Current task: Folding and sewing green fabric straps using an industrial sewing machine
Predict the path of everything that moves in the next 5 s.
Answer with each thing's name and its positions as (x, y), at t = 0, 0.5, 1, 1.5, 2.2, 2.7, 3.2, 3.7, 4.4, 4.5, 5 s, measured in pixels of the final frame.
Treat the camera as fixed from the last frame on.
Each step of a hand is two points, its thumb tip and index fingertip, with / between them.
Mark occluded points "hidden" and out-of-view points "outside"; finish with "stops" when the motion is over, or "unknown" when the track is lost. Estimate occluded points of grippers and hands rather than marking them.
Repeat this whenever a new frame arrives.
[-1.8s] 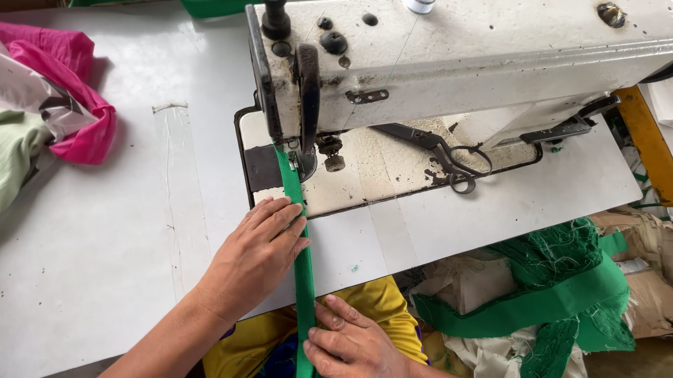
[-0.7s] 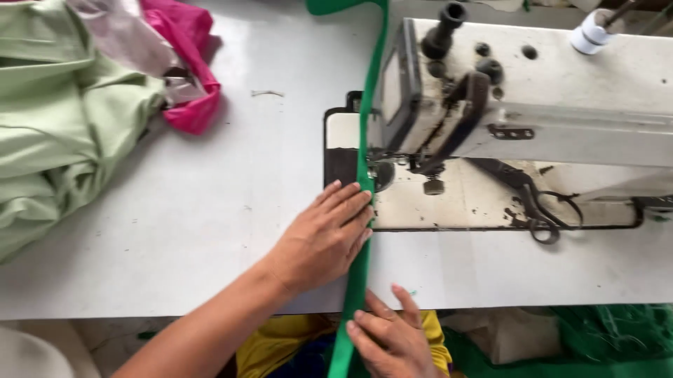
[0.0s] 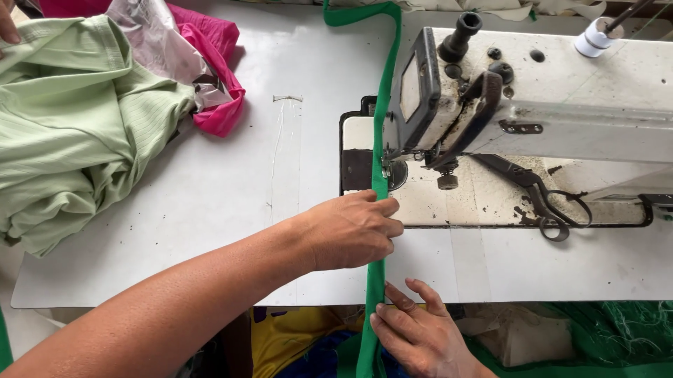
green fabric strap: (376, 265) (384, 268) (389, 252) (388, 270) (396, 242) (398, 231) (403, 234) (398, 230) (402, 231) (402, 231) (385, 268)
left hand: (381, 243)/(361, 251) (382, 242)/(376, 239) (392, 268)/(389, 238) (384, 252)/(386, 260) (398, 277)/(398, 250) (397, 240)/(400, 213) (395, 233)/(389, 209) (395, 226)/(393, 214) (373, 211)/(372, 190) (355, 261)/(349, 238) outside/(369, 320)
right hand: (376, 325)/(373, 324) (389, 332)/(378, 323) (388, 332)/(379, 327) (395, 327)/(385, 326) (403, 330)/(387, 320) (406, 281)/(393, 274) (412, 264)/(404, 259) (404, 245)/(398, 237) (425, 247)/(419, 230) (438, 319)/(434, 312) outside

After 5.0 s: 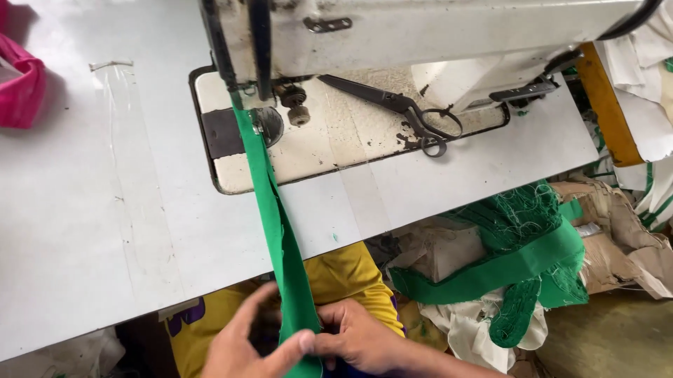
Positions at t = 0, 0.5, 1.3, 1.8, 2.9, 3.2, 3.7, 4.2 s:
green fabric strap: (278, 231) (280, 232) (278, 222) (278, 218) (279, 225) (279, 225) (278, 223) (279, 215)
left hand: (313, 337)/(278, 289) (315, 339)/(309, 316) (297, 329)/(291, 338) (295, 331)/(297, 343) (294, 337)/(299, 341) (292, 334)/(297, 344) (291, 334)/(293, 361) (310, 334)/(303, 346)
right hand: (301, 348)/(301, 352) (315, 330)/(319, 325) (310, 327)/(321, 328) (308, 332)/(317, 336) (310, 333)/(318, 340) (310, 333)/(320, 342) (308, 334)/(310, 334) (314, 339)/(303, 328)

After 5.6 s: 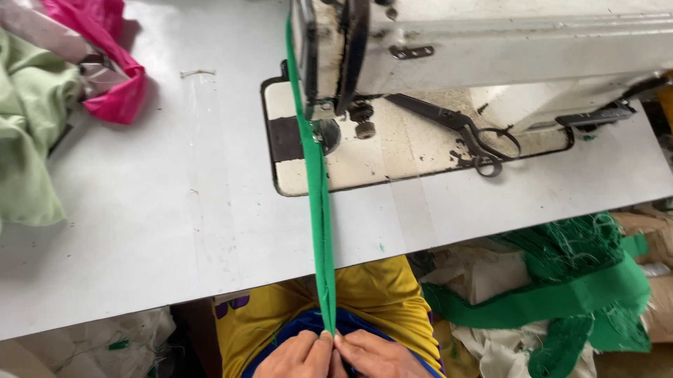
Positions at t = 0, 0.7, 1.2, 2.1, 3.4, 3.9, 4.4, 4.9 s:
green fabric strap: (321, 226) (326, 215) (334, 250) (332, 247) (331, 227) (331, 225) (329, 214) (328, 209)
left hand: (327, 332)/(329, 342) (323, 337)/(328, 349) (327, 231)/(304, 246) (321, 223)/(314, 237) (338, 237)/(329, 205) (337, 227)/(332, 205) (332, 219)/(329, 196) (331, 203)/(325, 184)
right hand: (345, 360)/(324, 338) (341, 337)/(333, 321) (354, 338)/(341, 322) (345, 324)/(340, 318) (348, 331)/(343, 323) (341, 315)/(334, 306) (347, 293)/(336, 286) (347, 272)/(335, 260)

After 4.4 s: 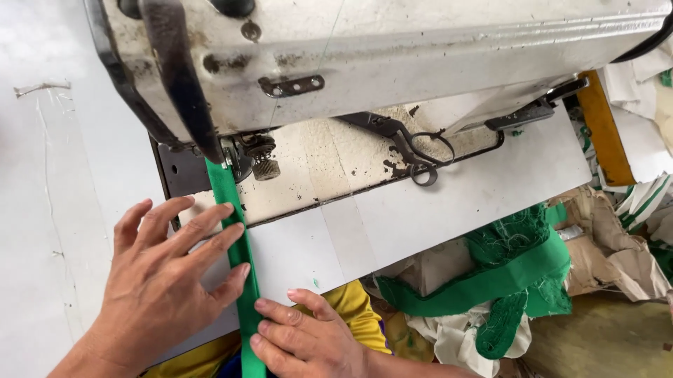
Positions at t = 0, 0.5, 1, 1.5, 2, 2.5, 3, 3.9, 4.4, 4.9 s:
green fabric strap: (240, 254) (236, 249) (238, 247) (236, 230) (237, 228) (231, 221) (233, 214) (241, 234) (243, 234) (238, 232)
left hand: (245, 258)/(238, 231) (239, 241)/(230, 217) (247, 272)/(233, 251) (244, 245)/(231, 222) (242, 251)/(236, 233) (229, 207)/(231, 195) (233, 200)/(209, 191) (262, 295)/(268, 282) (221, 299)/(255, 307) (237, 314)/(232, 338)
right hand: (266, 351)/(255, 342) (265, 324)/(251, 309) (265, 321)/(253, 309) (257, 289)/(245, 274) (254, 284)/(246, 269) (242, 231)/(237, 224) (251, 198)/(236, 190) (296, 273)/(288, 301) (273, 298)/(286, 310) (265, 303)/(279, 315)

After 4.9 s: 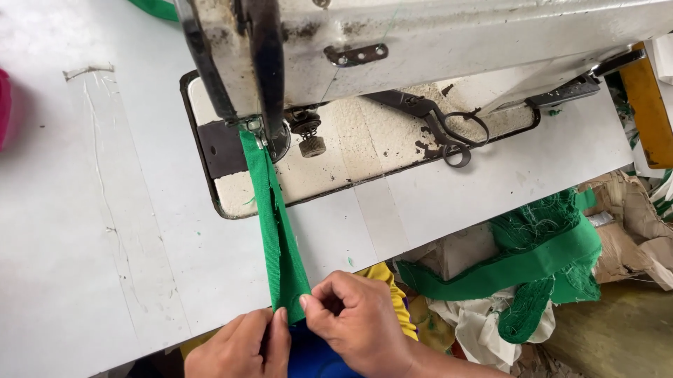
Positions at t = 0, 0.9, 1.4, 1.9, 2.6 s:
green fabric strap: (277, 226) (273, 215) (273, 213) (275, 217) (271, 212)
left hand: (278, 306)/(274, 328) (271, 316)/(279, 328) (280, 312)/(282, 334) (293, 312)/(286, 315) (296, 317)/(283, 307)
right hand: (304, 295)/(318, 307) (306, 305)/(315, 310) (302, 306)/(310, 312) (304, 312)/(308, 316) (309, 317)/(294, 322)

